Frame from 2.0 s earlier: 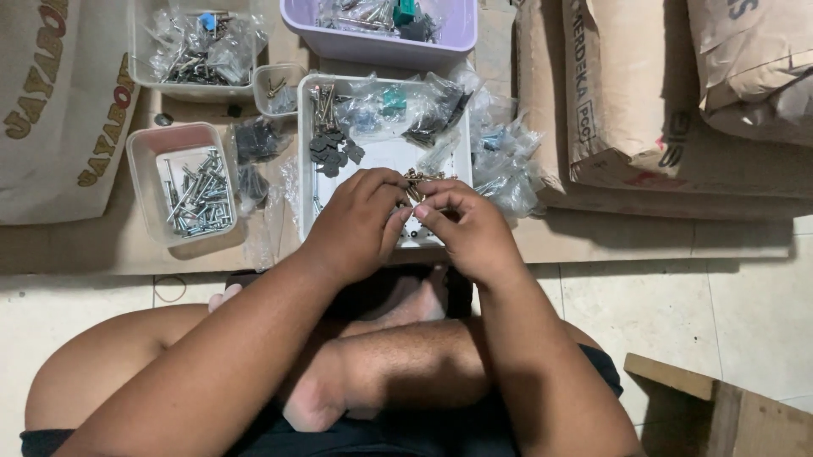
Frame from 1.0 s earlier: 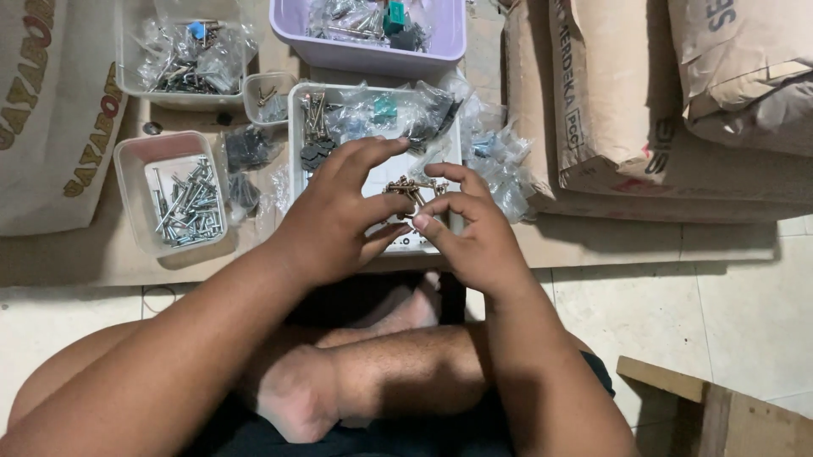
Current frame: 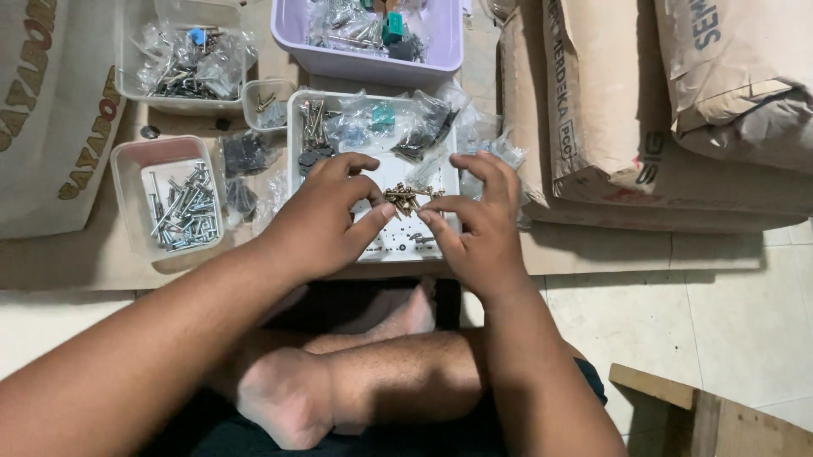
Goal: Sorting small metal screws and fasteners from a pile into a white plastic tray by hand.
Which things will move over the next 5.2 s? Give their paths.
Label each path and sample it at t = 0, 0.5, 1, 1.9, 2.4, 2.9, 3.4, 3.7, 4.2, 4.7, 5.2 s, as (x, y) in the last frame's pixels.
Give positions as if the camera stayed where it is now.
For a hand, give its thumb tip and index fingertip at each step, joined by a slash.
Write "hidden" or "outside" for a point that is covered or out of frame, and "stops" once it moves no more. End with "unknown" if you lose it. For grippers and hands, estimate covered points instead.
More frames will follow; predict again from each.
left hand: (383, 214)/(377, 214) (324, 225)/(323, 199) (324, 223)/(323, 212) (375, 234)/(376, 210) (375, 223)/(376, 214) (372, 221)/(365, 222) (368, 216)/(362, 225) (339, 212)/(333, 202) (317, 229)/(321, 214) (332, 231)/(315, 222) (323, 229)/(309, 221)
right hand: (419, 212)/(429, 213) (399, 201)/(409, 194) (367, 233)/(428, 144) (397, 217)/(397, 230) (391, 221)/(393, 225) (386, 226)/(390, 222) (387, 225)/(390, 222) (413, 203)/(421, 202) (394, 210)/(400, 195) (394, 204)/(416, 163) (396, 206)/(420, 162)

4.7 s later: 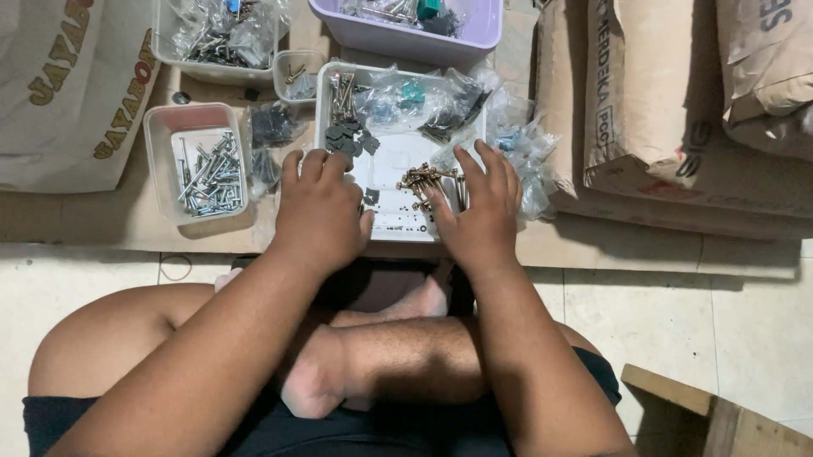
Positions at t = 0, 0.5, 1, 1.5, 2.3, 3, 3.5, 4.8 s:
small clear plastic bag: (412, 96) (412, 96) (412, 96) (412, 96) (412, 96) (412, 96) (412, 96) (431, 148)
left hand: (364, 214)/(349, 204) (356, 211)/(342, 203) (378, 191)/(369, 187) (408, 203)/(398, 196) (406, 204)/(396, 200) (390, 190)/(381, 179) (387, 194)/(381, 185) (399, 187)/(387, 153)
right hand: (428, 192)/(455, 151) (430, 193)/(459, 151) (429, 191)/(451, 157) (421, 204)/(422, 204) (426, 207)/(425, 204) (450, 187)/(458, 187) (430, 196)/(439, 171) (447, 206)/(433, 177)

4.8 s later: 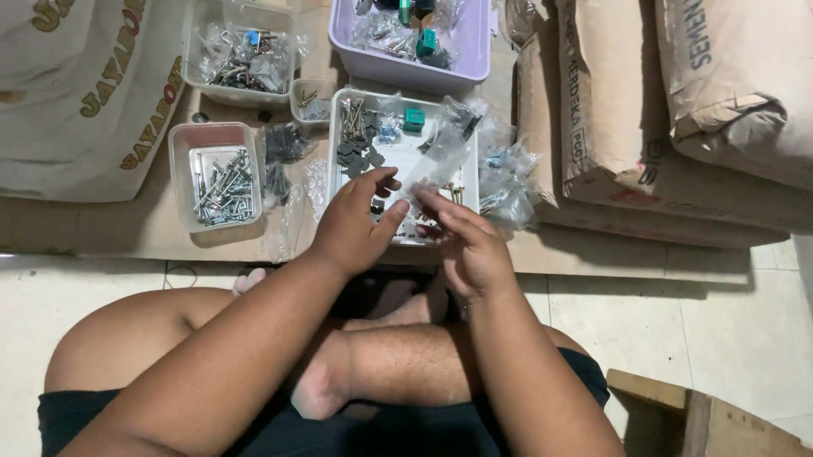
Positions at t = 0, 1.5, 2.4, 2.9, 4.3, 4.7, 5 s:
small clear plastic bag: (429, 168) (425, 219) (433, 222) (423, 236) (406, 222) stops
left hand: (401, 203)/(389, 174) (369, 214)/(368, 209) (387, 235)/(380, 219) (413, 245)/(420, 223) (389, 216)/(392, 206) stops
right hand: (443, 217)/(430, 194) (456, 225)/(461, 216) (471, 218)/(489, 205) (431, 235)/(445, 215) (429, 239)/(433, 225) (422, 235)/(427, 218) (448, 213)/(450, 201)

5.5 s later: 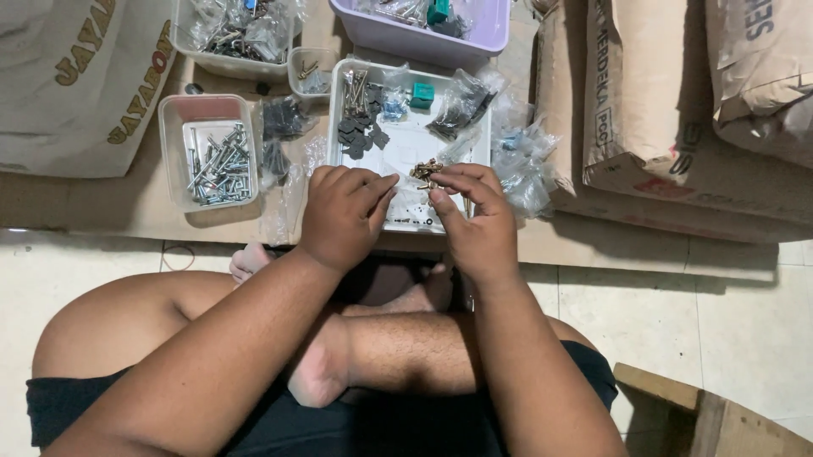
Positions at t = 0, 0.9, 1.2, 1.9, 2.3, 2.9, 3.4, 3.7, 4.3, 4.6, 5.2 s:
left hand: (392, 185)/(395, 176) (394, 191)/(393, 185) (381, 180)/(381, 172) (390, 191)/(392, 182) (406, 197)/(398, 177) (393, 202)/(399, 189) (388, 189)/(386, 182) (383, 183)/(387, 181) (399, 199)/(390, 174) (401, 200)/(391, 169) (387, 186)/(388, 180)
right hand: (430, 192)/(434, 174) (429, 199)/(433, 176) (448, 202)/(444, 191) (427, 200)/(421, 184) (414, 206)/(415, 193) (427, 200)/(425, 198) (418, 200)/(417, 195) (420, 197)/(415, 200) (428, 193)/(432, 184) (409, 204)/(417, 186) (417, 203)/(409, 206)

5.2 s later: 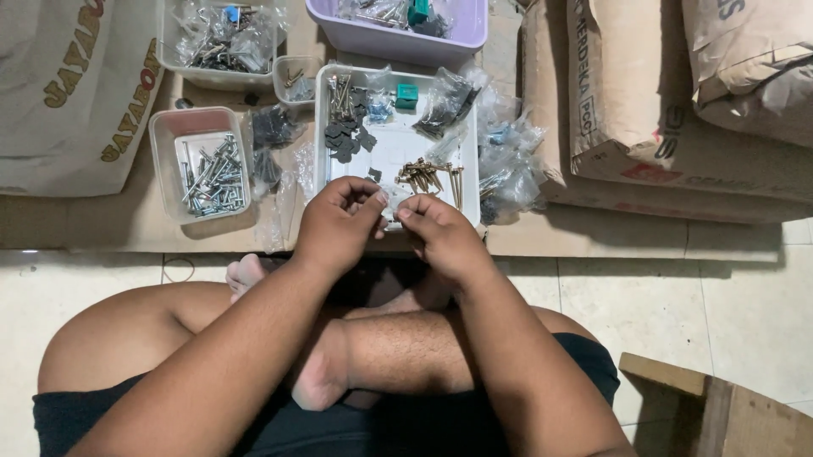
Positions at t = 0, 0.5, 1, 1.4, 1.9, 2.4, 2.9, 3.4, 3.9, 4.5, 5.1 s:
small clear plastic bag: (394, 199) (391, 204) (395, 206) (394, 219) (398, 201) (393, 201) (394, 200) (391, 204) (395, 205) stops
left hand: (374, 198)/(376, 192) (375, 194)/(369, 183) (381, 202)/(379, 188) (383, 209)/(370, 194) (387, 212)/(380, 208) (382, 216)/(374, 209) (382, 215)/(375, 206) (376, 200)/(371, 197) (382, 200)/(363, 190) (382, 202)/(376, 193) (391, 219)/(380, 197)
right hand: (406, 213)/(399, 215) (410, 202)/(405, 207) (403, 211)/(403, 205) (409, 207)/(408, 210) (408, 209)/(424, 193) (405, 215)/(410, 211) (409, 216)/(416, 212) (406, 210)/(404, 203) (409, 203)/(412, 199) (416, 206)/(417, 211) (417, 209)/(416, 214)

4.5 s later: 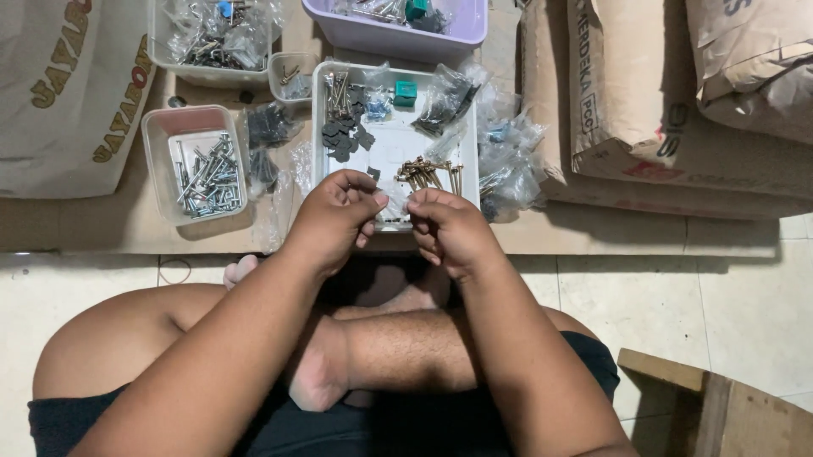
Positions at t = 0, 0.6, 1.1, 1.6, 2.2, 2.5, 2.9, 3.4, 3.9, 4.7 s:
left hand: (379, 198)/(373, 189) (389, 216)/(377, 193) (388, 217)/(381, 194) (380, 202)/(374, 190) (371, 197)/(362, 187) (373, 194)/(360, 182) (375, 207)/(371, 192) (376, 210)/(377, 210) (376, 211)/(373, 191) (379, 199)/(376, 186)
right hand: (414, 203)/(415, 208) (416, 205)/(415, 211) (404, 204)/(400, 191) (405, 201)/(405, 197) (404, 201)/(403, 199) (407, 204)/(404, 203) (397, 223)/(402, 220) (413, 205)/(416, 194) (416, 199)/(422, 193) (412, 204)/(415, 183)

